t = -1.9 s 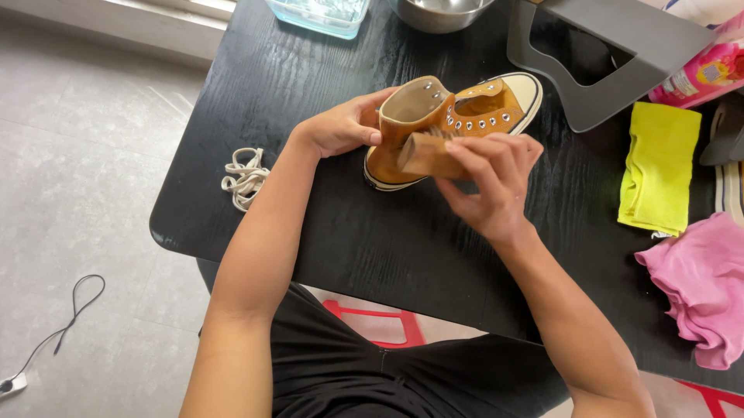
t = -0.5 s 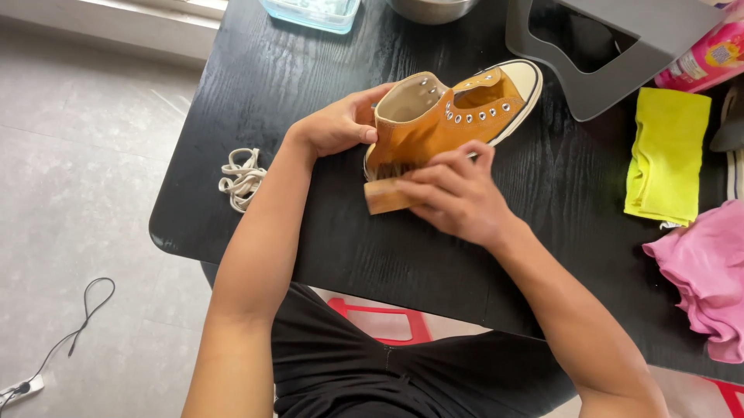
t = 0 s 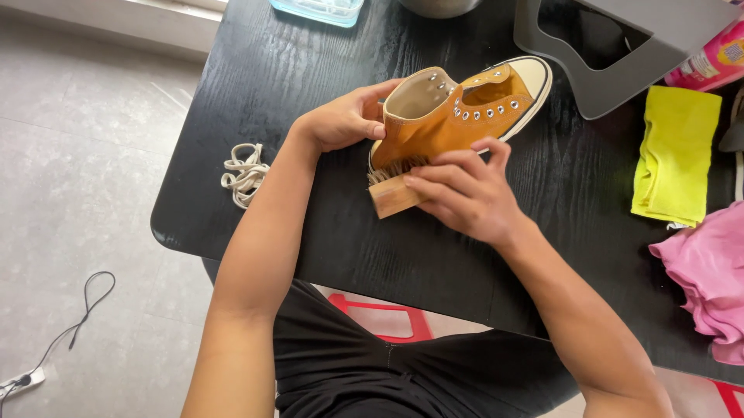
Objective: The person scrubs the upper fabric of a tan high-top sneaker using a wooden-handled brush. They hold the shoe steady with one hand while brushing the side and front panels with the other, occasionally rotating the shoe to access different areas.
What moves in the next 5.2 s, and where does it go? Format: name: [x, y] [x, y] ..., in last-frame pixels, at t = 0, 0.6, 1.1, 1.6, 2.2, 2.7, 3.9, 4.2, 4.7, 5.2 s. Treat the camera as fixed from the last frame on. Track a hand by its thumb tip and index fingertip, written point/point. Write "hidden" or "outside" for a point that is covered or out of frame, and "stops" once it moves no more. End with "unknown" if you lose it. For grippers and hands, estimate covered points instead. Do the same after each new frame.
wooden brush with brown bristles: [409, 188] [434, 162] [441, 155] [436, 162] [467, 144] [438, 170] [402, 192] [434, 172] [417, 180] [418, 186]
left hand: [391, 134]/[429, 80] [390, 135]/[428, 81] [393, 137]/[429, 81] [391, 139]/[427, 84] [450, 125]/[392, 135] [430, 106]/[389, 149] [426, 106]/[392, 148] [427, 107]/[443, 95] [398, 110]/[444, 107] [406, 128]/[382, 151]
right hand: [412, 196]/[411, 184] [428, 172]/[442, 152] [436, 168]/[451, 143] [430, 174]/[444, 148] [458, 152]/[487, 134] [439, 174]/[448, 155] [404, 189]/[394, 184] [436, 173]/[433, 157] [416, 185]/[420, 164] [417, 195]/[420, 172]

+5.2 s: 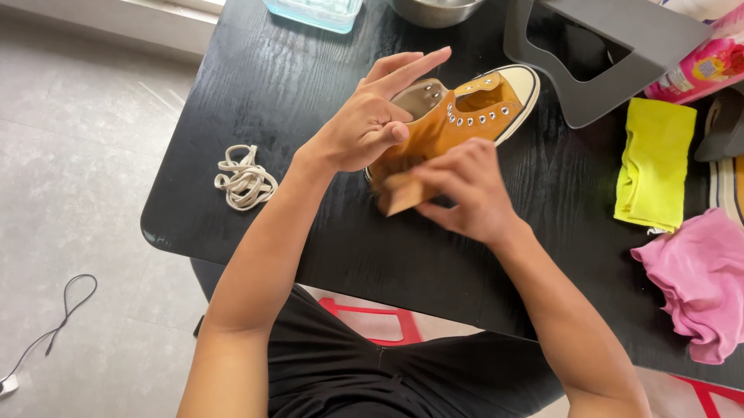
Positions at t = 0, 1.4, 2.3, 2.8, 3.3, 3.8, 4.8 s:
wooden brush with brown bristles: [413, 189] [489, 124] [524, 104] [524, 104] [533, 97] [493, 114] [500, 112]
left hand: [404, 131]/[378, 154] [342, 58]/[382, 52] [461, 230]/[444, 273] outside/[484, 409] [475, 145]/[446, 128] [432, 103]/[418, 116] [383, 79]/[357, 85]
right hand: [411, 198]/[415, 175] [490, 131]/[500, 108] [507, 118]/[528, 105] [503, 118]/[523, 108] [516, 114]/[540, 96] [497, 124]/[503, 99] [493, 122]/[513, 97]

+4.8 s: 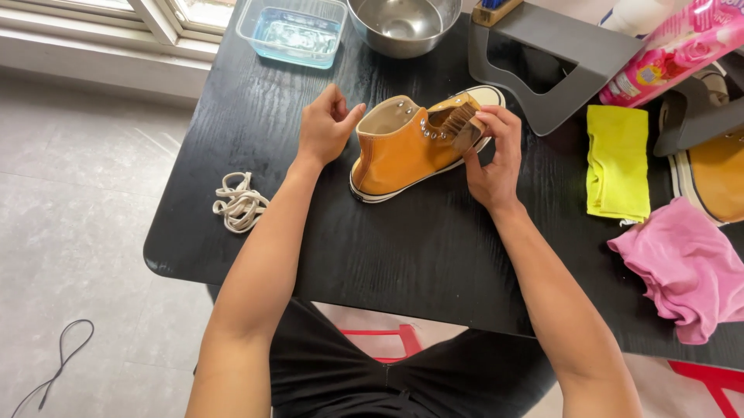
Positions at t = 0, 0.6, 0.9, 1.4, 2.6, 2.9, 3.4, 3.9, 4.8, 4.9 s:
wooden brush with brown bristles: [468, 127] [471, 126] [465, 128] [420, 172] [427, 161] [402, 182] [431, 158] [428, 159] [422, 165] [427, 154]
left hand: [365, 107]/[341, 114] [366, 115]/[365, 109] [365, 110]/[365, 111] [390, 138]/[390, 136] [394, 157]/[388, 151] [388, 157]/[384, 154] [394, 153]/[367, 155] [395, 151]/[369, 157] [392, 150]/[373, 158] [386, 142]/[370, 156]
right hand: [464, 136]/[478, 113] [465, 132]/[484, 110] [464, 136]/[479, 114] [420, 175]/[418, 164] [426, 168]/[432, 145] [407, 186]/[403, 174] [432, 164]/[429, 154] [431, 166]/[426, 156] [422, 174]/[419, 163] [430, 163]/[431, 147]

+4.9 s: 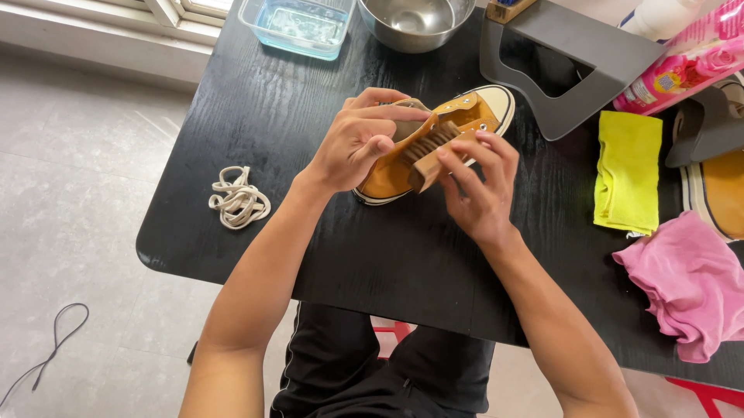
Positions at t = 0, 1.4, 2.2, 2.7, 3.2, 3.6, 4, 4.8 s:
wooden brush with brown bristles: [434, 157] [406, 191] [440, 181] [440, 184] [428, 185] [461, 166] [474, 154] [482, 150]
left hand: [392, 145]/[374, 157] [409, 134]/[372, 155] [400, 127]/[384, 154] [397, 126]/[389, 153] [393, 126]/[413, 128] [397, 125]/[388, 145] [402, 128]/[379, 153] [404, 169]/[389, 178]
right hand: [436, 167]/[438, 150] [409, 195]/[402, 180] [443, 186]/[432, 167] [447, 184]/[432, 168] [433, 185]/[419, 171] [457, 176]/[451, 153] [480, 165]/[473, 137] [454, 179]/[471, 138]

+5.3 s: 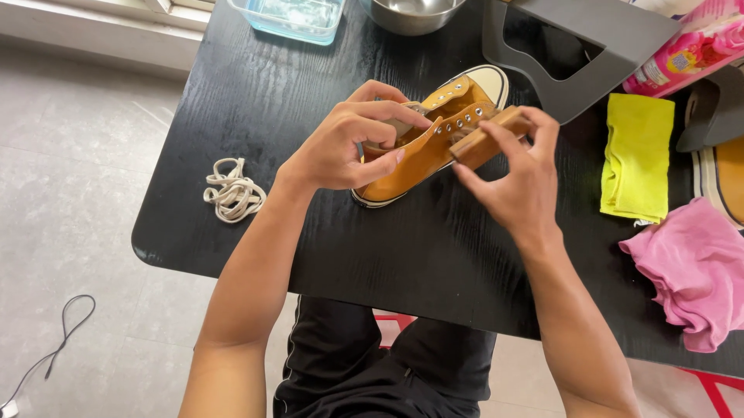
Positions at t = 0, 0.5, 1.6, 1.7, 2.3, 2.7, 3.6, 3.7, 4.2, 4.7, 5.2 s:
wooden brush with brown bristles: [487, 137] [479, 141] [434, 172] [465, 148] [415, 191] [478, 137] [467, 150] [491, 137] [432, 167] [434, 169] [488, 131]
left hand: [402, 156]/[386, 167] [399, 148]/[365, 162] [405, 138]/[375, 162] [404, 138]/[381, 163] [405, 138]/[371, 157] [405, 131]/[378, 156] [391, 119]/[375, 143] [393, 121]/[379, 143] [407, 129]/[389, 151] [410, 137]/[387, 158] [418, 140]/[404, 159]
right hand: [458, 169]/[484, 124] [452, 169]/[474, 134] [414, 209]/[432, 161] [441, 177]/[468, 138] [401, 227]/[420, 172] [447, 169]/[491, 124] [442, 177]/[464, 137] [459, 158]/[491, 120] [415, 202]/[436, 153] [415, 202]/[435, 155] [453, 155]/[491, 122]

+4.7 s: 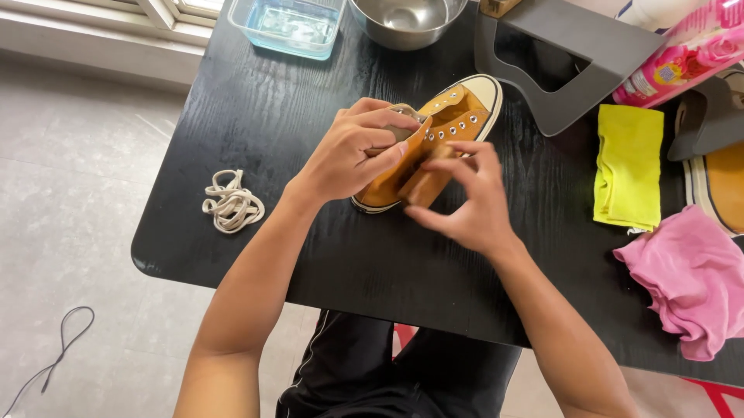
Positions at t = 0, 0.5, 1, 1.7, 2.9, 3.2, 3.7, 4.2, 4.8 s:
wooden brush with brown bristles: [427, 179] [479, 141] [424, 183] [478, 151] [475, 150] [414, 196] [398, 207] [400, 205] [394, 204]
left hand: [402, 148]/[380, 168] [410, 151]/[397, 169] [411, 151]/[395, 168] [415, 155]/[400, 173] [418, 156]/[401, 174] [415, 155]/[393, 171] [413, 149]/[390, 165] [414, 147]/[396, 162] [411, 139]/[381, 158]
right hand: [408, 211]/[427, 165] [445, 165]/[481, 132] [410, 223]/[425, 170] [449, 180]/[476, 144] [447, 182]/[475, 142] [394, 234]/[414, 189] [381, 243]/[397, 204] [382, 239]/[406, 199] [377, 236]/[390, 205]

